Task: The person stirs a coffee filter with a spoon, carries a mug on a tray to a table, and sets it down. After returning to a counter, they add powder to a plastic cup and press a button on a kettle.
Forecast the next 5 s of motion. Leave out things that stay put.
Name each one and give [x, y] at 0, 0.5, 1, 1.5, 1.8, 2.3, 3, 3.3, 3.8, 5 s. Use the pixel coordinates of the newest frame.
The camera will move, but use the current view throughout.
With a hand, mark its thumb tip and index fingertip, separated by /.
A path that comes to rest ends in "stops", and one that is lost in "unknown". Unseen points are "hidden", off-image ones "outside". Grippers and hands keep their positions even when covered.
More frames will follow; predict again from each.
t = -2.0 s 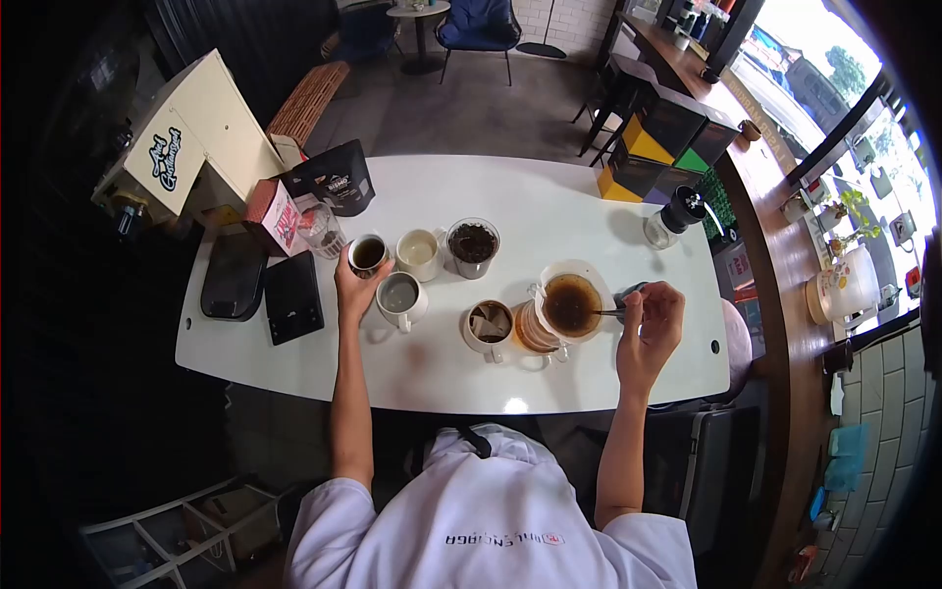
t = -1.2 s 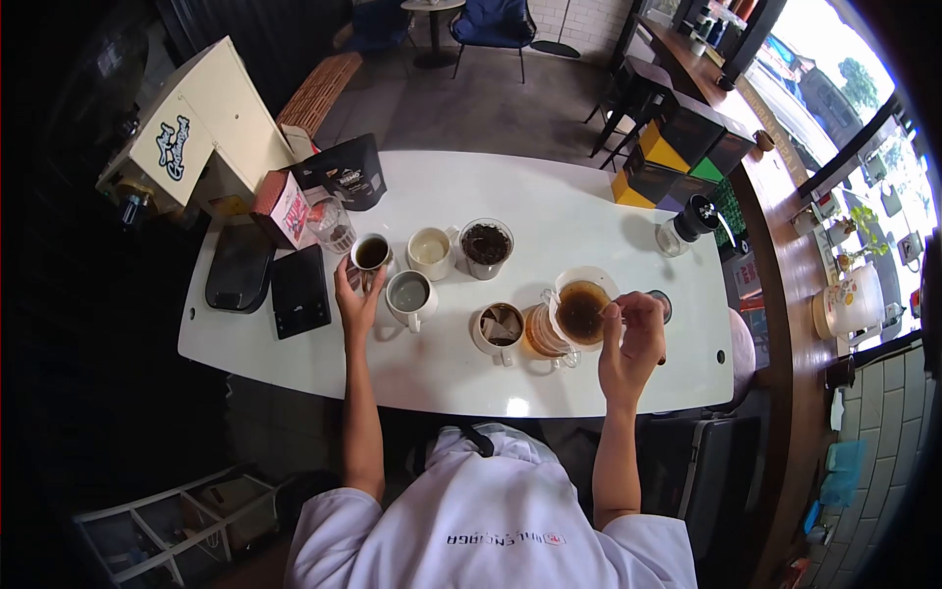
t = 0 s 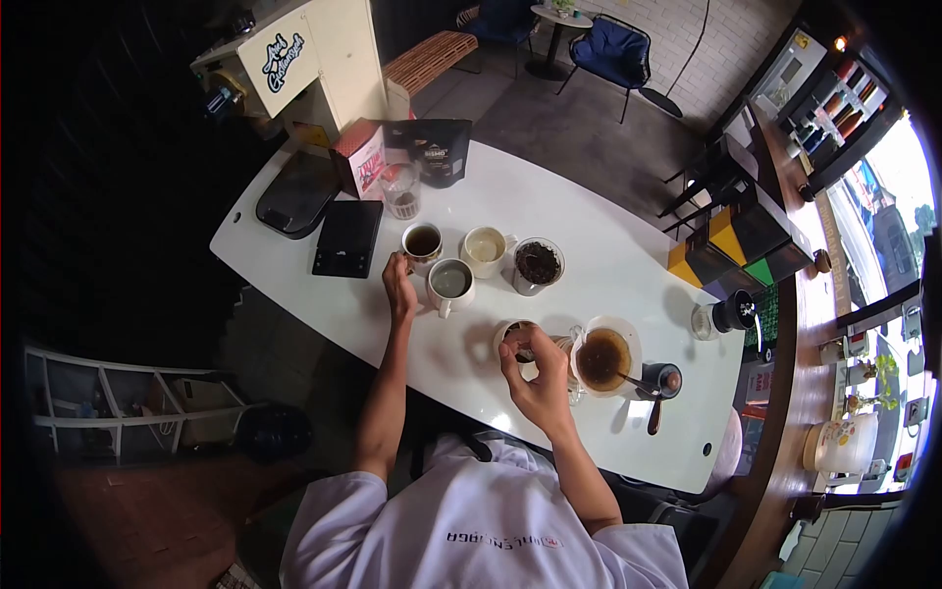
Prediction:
white mug with gold handle: [422, 244] [396, 265] [372, 346] [314, 481] [282, 550] outside outside [274, 587] [282, 578] [281, 575]
left hand: [396, 251]/[411, 258] [368, 276]/[381, 286] [334, 374]/[349, 371] [274, 521]/[295, 517] [262, 588]/[271, 577] outside outside outside outside outside
right hand: [504, 348]/[510, 346] [499, 361]/[506, 359] [419, 397]/[418, 354] [335, 532]/[286, 483] outside/[260, 568] outside [252, 526]/[244, 518] [262, 526]/[253, 519] [261, 522]/[253, 519] [252, 528]/[245, 521]

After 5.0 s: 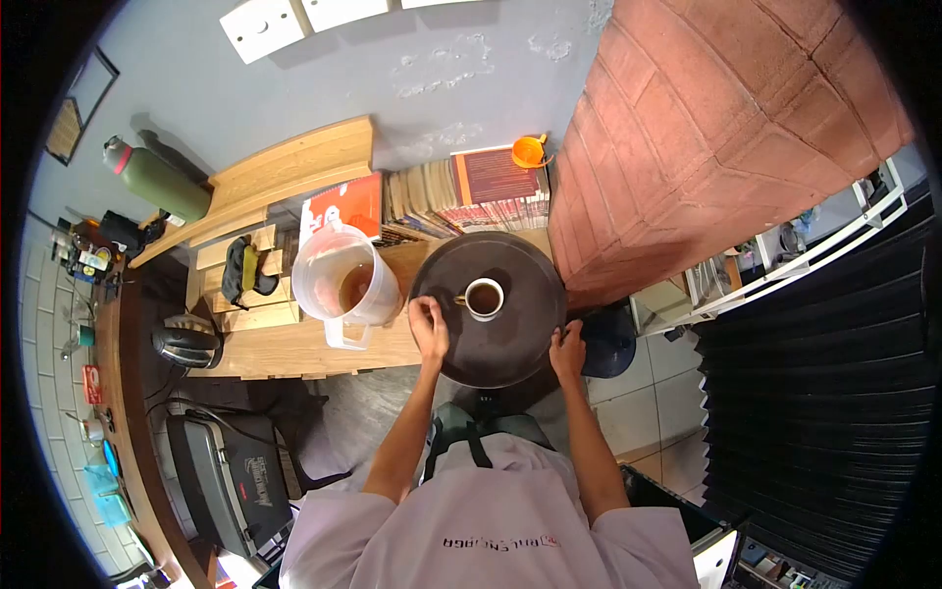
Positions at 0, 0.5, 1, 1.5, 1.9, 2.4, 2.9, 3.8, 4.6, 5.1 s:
white mug with gold handle: [484, 300] [484, 300] [485, 302] [484, 312] [494, 330] [550, 387] [672, 460] [786, 485] [814, 510] [807, 543]
round dark brown tray: [487, 309] [488, 309] [488, 313] [484, 323] [493, 339] [541, 397] [652, 464] [777, 483] [808, 505] [801, 536]
left hand: [432, 299]/[432, 302] [419, 319]/[404, 315] [413, 316]/[405, 320] [410, 315]/[404, 319] [414, 319]/[407, 324] [466, 340]/[457, 340] [632, 380]/[624, 373] [800, 419]/[798, 412] [832, 467]/[829, 464] [827, 514]/[824, 511]
right hand: [555, 331]/[567, 327] [555, 307]/[566, 298] [557, 312]/[567, 306] [556, 329]/[567, 324] [569, 356]/[575, 360] [609, 436]/[608, 448] [671, 515]/[672, 512] [753, 538]/[746, 534] [778, 554]/[772, 549] [769, 576]/[767, 569]

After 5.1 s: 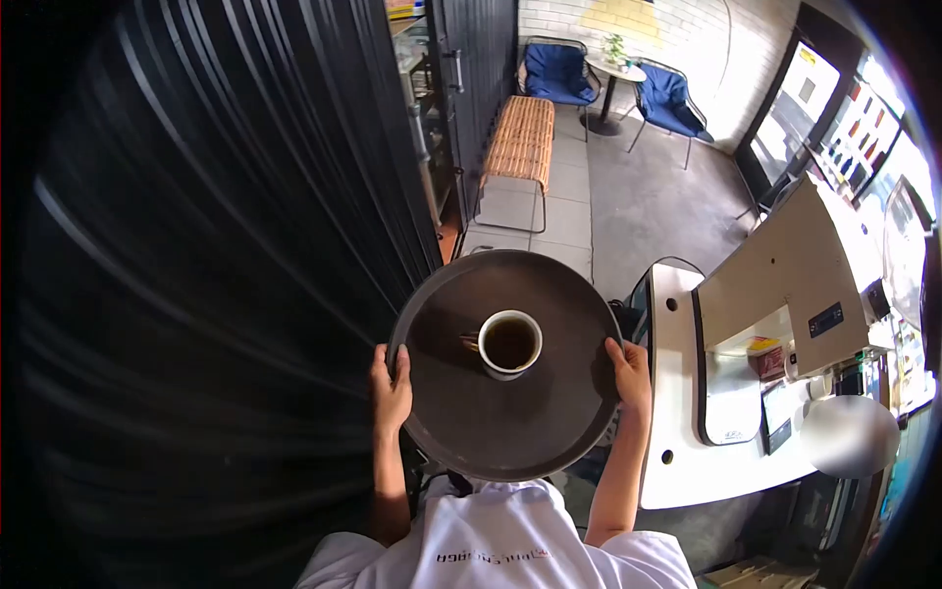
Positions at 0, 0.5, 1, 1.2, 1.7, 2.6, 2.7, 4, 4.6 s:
white mug with gold handle: [509, 345] [527, 249] [557, 176] [572, 158] [603, 123] [635, 89] [637, 86] [614, 55] [593, 47]
round dark brown tray: [505, 365] [518, 270] [556, 189] [572, 170] [600, 128] [635, 93] [637, 90] [618, 57] [597, 49]
left hand: [405, 346]/[404, 350] [438, 228]/[438, 240] [490, 161]/[490, 169] [515, 139]/[516, 143] [551, 108]/[560, 112] [598, 80]/[607, 84] [600, 77]/[609, 81] [595, 53]/[600, 53] [580, 46]/[583, 47]
right hand: [607, 338]/[601, 355] [614, 272]/[604, 286] [631, 200]/[634, 218] [639, 187]/[636, 201] [655, 150]/[653, 161] [675, 103]/[671, 108] [674, 99]/[671, 104] [649, 50]/[646, 52] [620, 42]/[619, 43]

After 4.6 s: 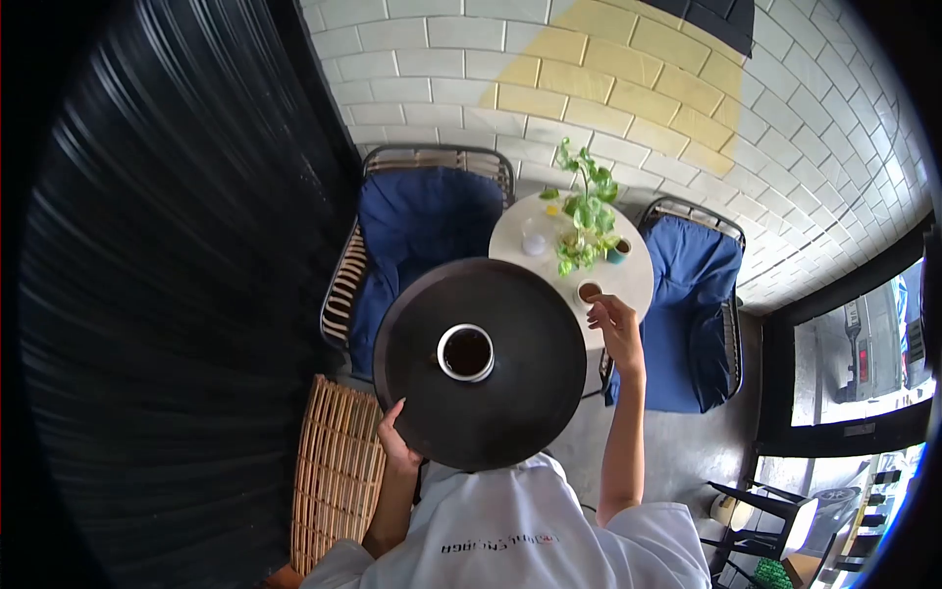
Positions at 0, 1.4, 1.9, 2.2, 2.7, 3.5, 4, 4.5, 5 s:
white mug with gold handle: [467, 353] [444, 266] [449, 256] [454, 254] [464, 249] [484, 222] [525, 186] [538, 209] [539, 232]
round dark brown tray: [480, 364] [449, 271] [454, 263] [461, 262] [472, 258] [485, 262] [438, 270] [412, 286] [423, 286]
clear plastic cup: [536, 237] [543, 249] hidden hidden hidden hidden [544, 297] stops
left hand: [398, 398]/[414, 388] [385, 314]/[392, 303] [387, 299]/[397, 292] [392, 298]/[402, 292] [400, 294]/[410, 287] [413, 293]/[431, 281] [374, 304]/[387, 295] [355, 329]/[366, 319] [376, 334]/[378, 325]
right hand: [595, 303]/[588, 301] [529, 252]/[557, 234] [549, 277]/[554, 265] [543, 292]/[558, 275] [563, 290]/[572, 282] [488, 249]/[481, 207] [522, 205]/[527, 169] [526, 217]/[546, 203] [525, 238]/[548, 230]

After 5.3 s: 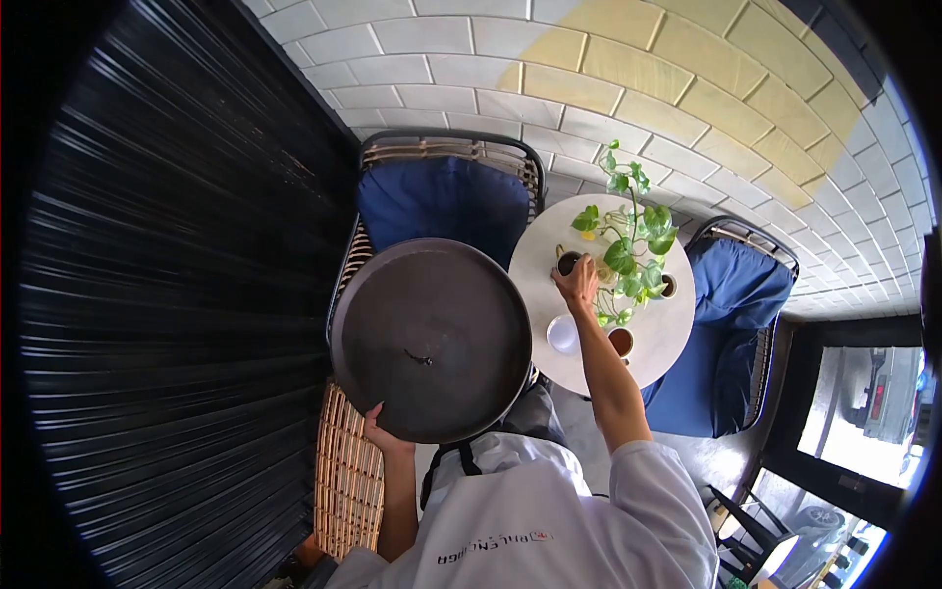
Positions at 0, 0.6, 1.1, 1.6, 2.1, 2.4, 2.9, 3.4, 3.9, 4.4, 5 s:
round dark brown tray: [431, 340] [473, 324] [510, 342] [521, 348] [512, 356] [512, 366] [518, 367] [519, 374] [497, 388] [525, 376] [500, 381]
small teal cup: [665, 286] [665, 286] [665, 286] [665, 286] [665, 286] [662, 285] [663, 284] [662, 287] [676, 295] [693, 345] [488, 402]
left hand: [377, 404]/[381, 386] [404, 384]/[414, 368] [440, 403]/[447, 385] [454, 414]/[461, 395] [450, 425]/[450, 407] [450, 436]/[450, 416] [455, 437]/[456, 414] [448, 436]/[459, 414] [427, 446]/[434, 429] [446, 419]/[455, 410] [420, 422]/[432, 416]
right hand: [551, 269]/[580, 260] [667, 313]/[672, 301] [600, 360]/[624, 317] [598, 356]/[618, 320] [653, 292]/[678, 279] [646, 287]/[667, 271] [647, 289]/[665, 274] [645, 292]/[665, 276] [659, 296]/[677, 285] [670, 358]/[690, 323] [497, 417]/[487, 377]

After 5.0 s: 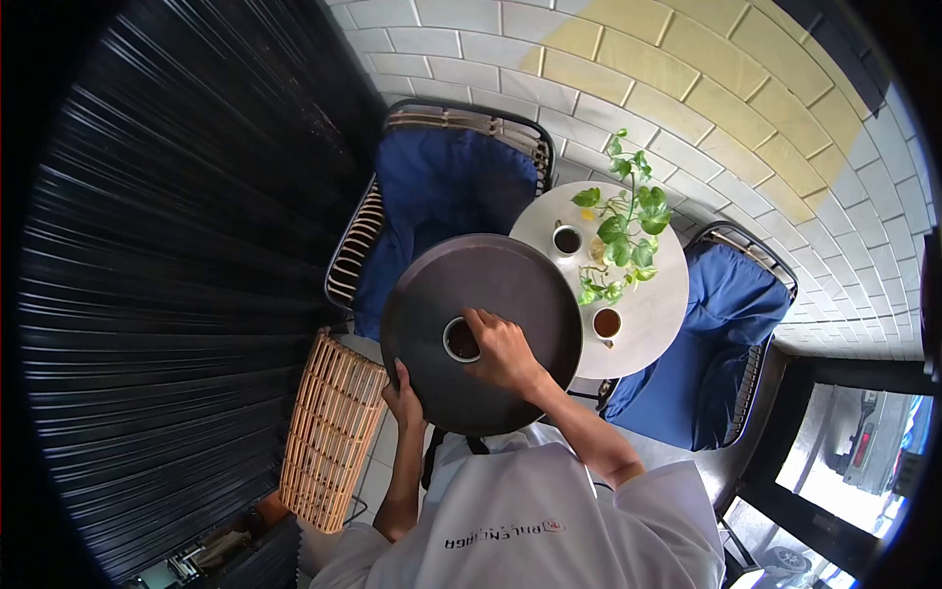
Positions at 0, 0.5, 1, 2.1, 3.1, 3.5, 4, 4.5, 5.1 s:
round dark brown tray: [481, 334] [463, 331] [439, 327] [512, 376] [668, 554] [704, 572] [720, 588] [721, 585] [721, 578]
clear plastic cup: hidden hidden [552, 306] [625, 459] outside outside outside outside outside
small teal cup: [464, 340] [445, 339] [418, 335] [487, 360] [679, 543] [715, 563] [729, 582] [728, 582] hidden
left hand: [396, 360]/[410, 360] [380, 356]/[395, 357] [355, 355]/[369, 357] [426, 351]/[427, 352] [681, 528]/[669, 522] [725, 546]/[716, 543] [737, 567]/[728, 567] [736, 565]/[726, 565] [736, 561]/[725, 559]
right hand: [471, 361]/[467, 316] [457, 345]/[468, 284] [539, 332]/[573, 284] [607, 460]/[654, 457] outside outside outside outside outside

